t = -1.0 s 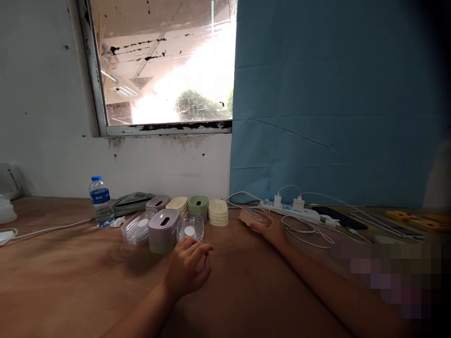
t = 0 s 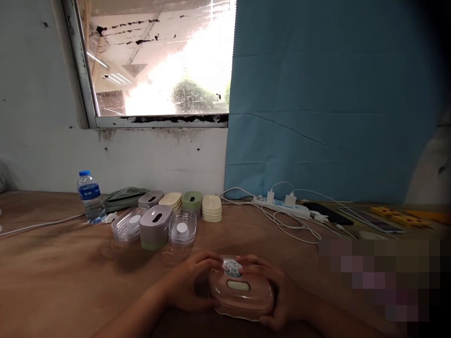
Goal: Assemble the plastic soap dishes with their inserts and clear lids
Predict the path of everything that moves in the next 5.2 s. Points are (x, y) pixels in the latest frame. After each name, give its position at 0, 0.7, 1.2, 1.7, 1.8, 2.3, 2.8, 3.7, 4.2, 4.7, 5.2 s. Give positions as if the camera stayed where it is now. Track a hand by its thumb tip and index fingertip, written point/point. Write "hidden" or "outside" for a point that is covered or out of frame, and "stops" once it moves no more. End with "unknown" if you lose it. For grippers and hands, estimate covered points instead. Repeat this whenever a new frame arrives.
pink slotted soap dish insert: (242, 292) (237, 288) (234, 286) (233, 280) (234, 282) (234, 277) (233, 274) (233, 273) (235, 274) (235, 265) (248, 231)
cream soap dish base: (238, 315) (235, 310) (232, 308) (230, 300) (232, 301) (231, 297) (230, 294) (232, 293) (232, 297) (226, 289) (229, 278)
clear lid with sticker: (240, 281) (234, 260) (230, 250) (230, 261) (232, 263) (229, 255) (183, 222) stops
left hand: (216, 313)/(225, 272) (213, 271)/(211, 254) (204, 254)/(206, 240) (204, 262)/(216, 260) (208, 272)/(221, 273) (200, 268)/(211, 265) (185, 234)/(192, 228) (210, 287)/(219, 269) (214, 310)/(218, 248) (211, 310)/(215, 243) (215, 312)/(221, 286)
right hand: (263, 321)/(241, 274) (262, 320)/(244, 245) (259, 317)/(251, 250) (256, 315)/(242, 264) (257, 314)/(244, 262) (255, 309)/(244, 246) (255, 306)/(245, 245) (253, 301)/(243, 265) (255, 305)/(251, 278) (253, 297)/(253, 273) (254, 242)/(251, 234)

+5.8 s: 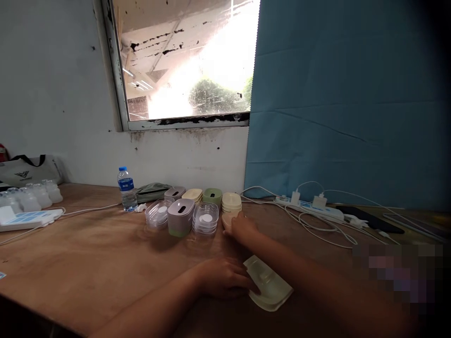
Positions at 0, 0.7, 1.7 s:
cream soap dish base: (268, 284) (251, 252) (251, 202)
left hand: (248, 294)/(260, 296) (245, 275)/(251, 276) (227, 254)/(232, 255)
right hand: (227, 226)/(232, 222) (255, 250)/(258, 251) (255, 219)/(253, 216)

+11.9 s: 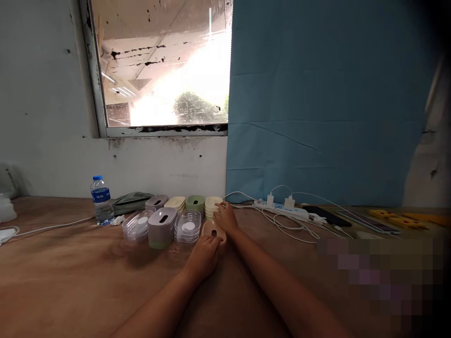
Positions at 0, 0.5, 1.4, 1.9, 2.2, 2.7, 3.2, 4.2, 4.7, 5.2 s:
pink slotted soap dish insert: (214, 233) (213, 235) (216, 239) (240, 253) (247, 274) (246, 275) (246, 268) (246, 281) (243, 277) (244, 277)
cream soap dish base: (214, 202) (219, 199) (251, 279) (246, 286) (248, 298) (247, 298) (244, 287) (245, 303) (242, 299) (243, 298)
clear lid with sticker: (187, 223) (187, 223) (187, 223) (187, 223) (187, 223) (187, 223) (190, 224) (188, 223) (204, 212) (232, 241)
left hand: (216, 248)/(224, 244) (216, 248)/(224, 243) (222, 257)/(223, 248) (228, 269)/(233, 256) (231, 293)/(239, 280) (230, 295)/(240, 283) (194, 234)/(198, 228) (192, 230)/(194, 229) (182, 215)/(185, 214) (208, 229)/(211, 230)
right hand: (214, 209)/(215, 204) (222, 206)/(222, 204) (281, 295)/(274, 281) (275, 281)/(264, 246) (274, 312)/(250, 260) (272, 308)/(249, 266) (272, 299)/(253, 269) (280, 309)/(260, 284) (273, 306)/(251, 271) (266, 277)/(263, 242)

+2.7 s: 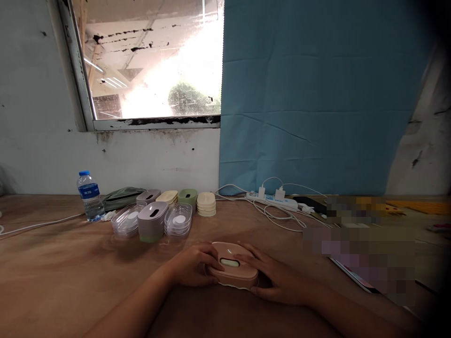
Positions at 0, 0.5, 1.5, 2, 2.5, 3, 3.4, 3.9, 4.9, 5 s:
pink slotted soap dish insert: (232, 264) (232, 258) (232, 270) (229, 266) (229, 266) (229, 266) (229, 267) (229, 267) (239, 210) (241, 209)
cream soap dish base: (233, 285) (231, 275) (231, 290) (228, 287) (228, 286) (228, 287) (228, 286) (228, 287) (237, 219) (239, 216)
clear lid with sticker: (178, 218) (180, 217) (178, 217) (193, 205) (220, 232) (227, 249) (229, 259) (229, 259) (241, 205) (242, 204)
left hand: (217, 283)/(227, 272) (183, 227)/(188, 221) (182, 223)/(184, 222) (170, 208)/(173, 207) (196, 222)/(200, 222) (206, 232)/(209, 231) (207, 240)/(208, 246) (212, 246)/(212, 245) (191, 229)/(192, 228) (188, 229)/(190, 226)
right hand: (257, 293)/(237, 255) (257, 285)/(241, 258) (264, 294)/(246, 272) (258, 292)/(239, 260) (252, 265)/(249, 233) (249, 277)/(240, 241) (252, 284)/(239, 248) (254, 287)/(241, 252) (241, 219)/(247, 205) (240, 215)/(248, 204)

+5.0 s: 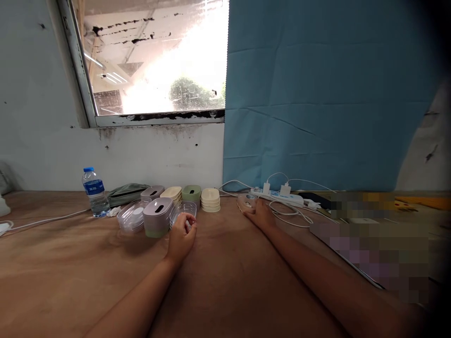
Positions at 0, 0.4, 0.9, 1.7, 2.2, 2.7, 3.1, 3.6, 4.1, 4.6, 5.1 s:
cream soap dish base: (210, 194) (210, 194) (209, 195) (227, 208) (226, 264) (224, 264) (225, 261) (227, 271) (223, 278) (224, 289) (225, 281)
green slotted soap dish insert: (192, 192) (192, 192) (192, 192) (192, 192) (192, 192) (190, 192) (192, 179) (228, 247) (229, 257) (227, 268) (227, 262)
left hand: (194, 224)/(195, 222) (184, 219)/(185, 217) (189, 224)/(190, 223) (188, 227)/(191, 223) (207, 256)/(210, 246) (214, 286)/(222, 252) (213, 280)/(221, 247) (208, 243)/(209, 218) (211, 268)/(213, 230) (210, 279)/(217, 244) (207, 244)/(214, 238)
right hand: (245, 211)/(252, 200) (248, 208)/(255, 198) (212, 207)/(210, 200) (243, 224)/(240, 221) (226, 226)/(224, 228) (192, 193)/(191, 190) (199, 190)/(198, 185) (257, 259)/(248, 248) (249, 290)/(237, 254) (251, 294)/(231, 262) (249, 293)/(232, 256)

